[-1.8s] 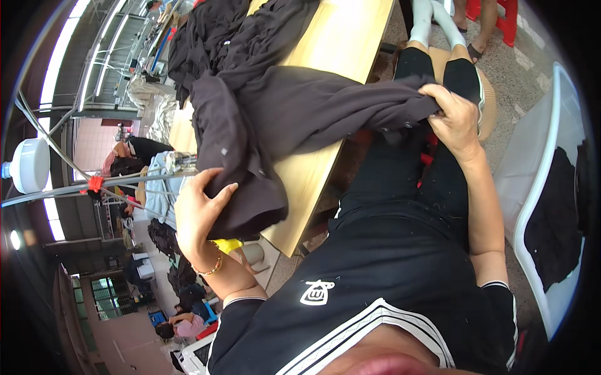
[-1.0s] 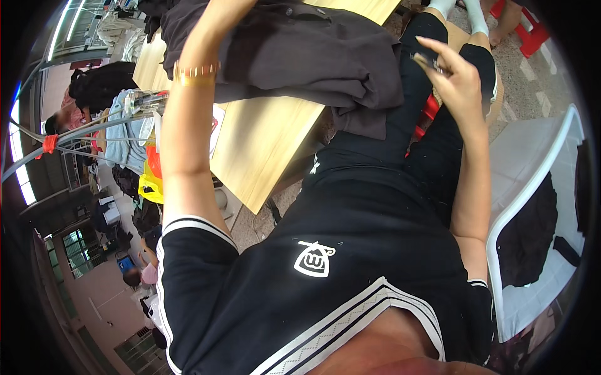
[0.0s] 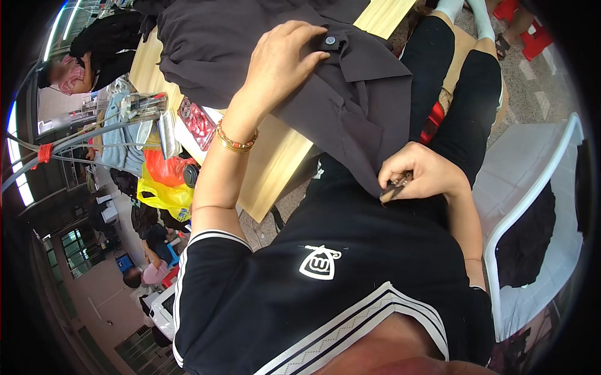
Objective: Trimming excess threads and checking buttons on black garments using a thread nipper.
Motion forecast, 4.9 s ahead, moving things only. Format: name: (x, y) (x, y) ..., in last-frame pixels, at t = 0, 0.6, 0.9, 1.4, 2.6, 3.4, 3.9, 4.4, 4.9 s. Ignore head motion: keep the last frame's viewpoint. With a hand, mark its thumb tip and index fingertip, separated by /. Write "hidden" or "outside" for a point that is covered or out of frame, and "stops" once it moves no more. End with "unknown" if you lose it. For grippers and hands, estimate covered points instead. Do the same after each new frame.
black buttoned garment: (315, 84) (326, 82) (327, 90) (334, 102) (318, 92) (309, 95) (310, 106) (301, 84) (289, 64)
metal thread nipper: (396, 186) (428, 140) (446, 95) (388, 86) (399, 74) (354, 72) (410, 124) (442, 117) (446, 100)
left hand: (325, 54)/(325, 33) (344, 69)/(348, 72) (339, 57)/(346, 69) (355, 61)/(356, 70) (311, 63)/(319, 65) (319, 76)/(327, 75) (270, 102)/(275, 101) outside outside
right hand: (389, 195)/(386, 189) (399, 147)/(410, 98) (438, 106)/(443, 84) (386, 100)/(379, 64) (379, 82)/(380, 61) (354, 86)/(342, 57) (415, 108)/(410, 102) (442, 97)/(443, 73) (428, 87)/(422, 75)

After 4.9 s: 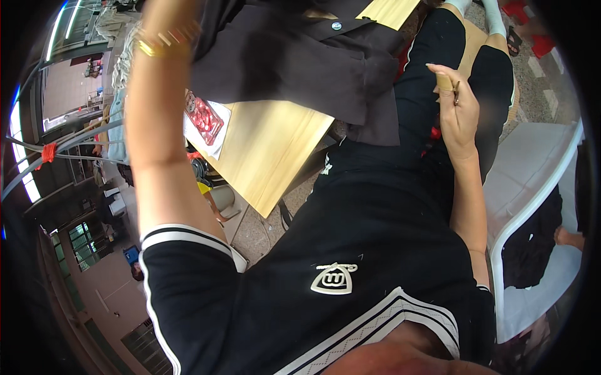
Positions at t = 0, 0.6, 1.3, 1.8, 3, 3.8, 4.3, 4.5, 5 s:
black buttoned garment: (286, 56) (324, 81) (316, 92) (298, 98) (312, 94) stops
metal thread nipper: (454, 91) (416, 72) (378, 138) (331, 74) (326, 60) (317, 59) stops
left hand: outside (339, 38)/(331, 18) (298, 76)/(290, 67) (294, 79)/(274, 70) (296, 76)/(291, 63) stops
right hand: (436, 77)/(429, 64) (400, 71)/(402, 41) (383, 133)/(373, 124) (335, 88)/(318, 63) (333, 72)/(316, 51) (328, 70)/(311, 53) (327, 70)/(309, 52) (325, 71)/(310, 53) (327, 69)/(315, 53)

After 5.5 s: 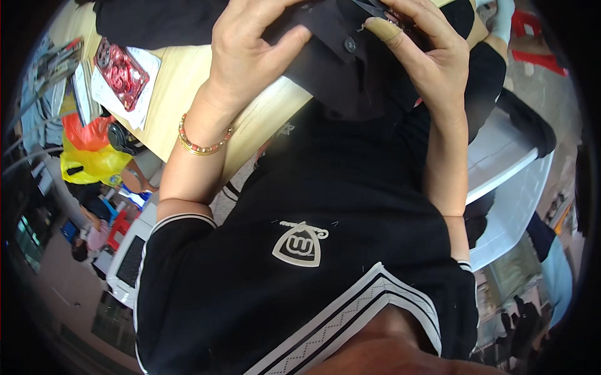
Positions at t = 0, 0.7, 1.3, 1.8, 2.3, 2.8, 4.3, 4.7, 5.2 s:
black buttoned garment: (315, 56) (313, 51) (311, 59) (314, 65) (310, 68) (312, 69) (308, 35) (313, 49) (314, 44)
metal thread nipper: (377, 11) (391, 57) (369, 61) (369, 54) (361, 54) (363, 56) (401, 28) (388, 27) (416, 37)
left hand: (300, 26)/outside (334, 63)/(347, 32) (337, 55)/(335, 34) (340, 56)/(326, 36) (343, 59)/(326, 40) (344, 60)/(327, 39) outside outside outside
right hand: (369, 26)/outside (377, 69)/(379, 39) (369, 75)/(368, 44) (368, 73)/(363, 42) (367, 66)/(362, 37) (366, 69)/(361, 41) (398, 43)/(406, 15) (389, 40)/(388, 7) (397, 44)/(401, 28)

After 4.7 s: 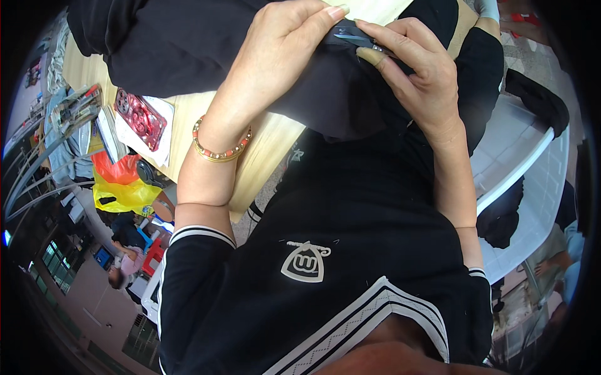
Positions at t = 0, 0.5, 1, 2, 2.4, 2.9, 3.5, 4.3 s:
black buttoned garment: (300, 80) (297, 75) (282, 68) (264, 70) (266, 71) (266, 59) outside outside
metal thread nipper: (364, 41) (396, 43) (414, 16) (343, 9) (348, 8) (369, 74) (441, 63) (434, 51)
left hand: (336, 12)/(339, 17) (342, 16)/(336, 15) (295, 2)/(300, 1) outside/(305, 5) outside/(311, 11) (256, 49)/(262, 42) (288, 35)/(313, 19) unknown
right hand: (370, 53)/(357, 23) (379, 55)/(380, 38) (400, 19)/(401, 7) (343, 24)/outside (350, 24)/outside (384, 68)/(382, 60) (435, 57)/(450, 38) (430, 48)/(441, 30)

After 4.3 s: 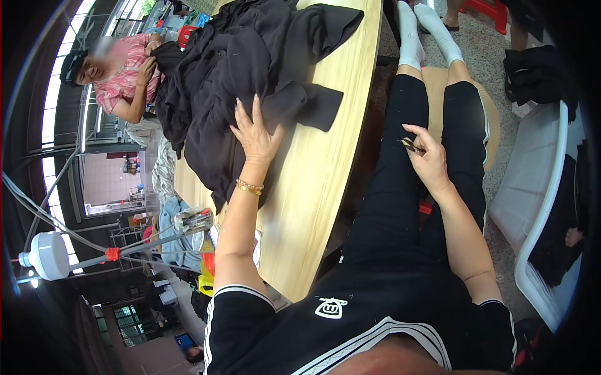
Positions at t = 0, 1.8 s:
black buttoned garment: (239, 127) (223, 76)
metal thread nipper: (412, 146) (426, 141)

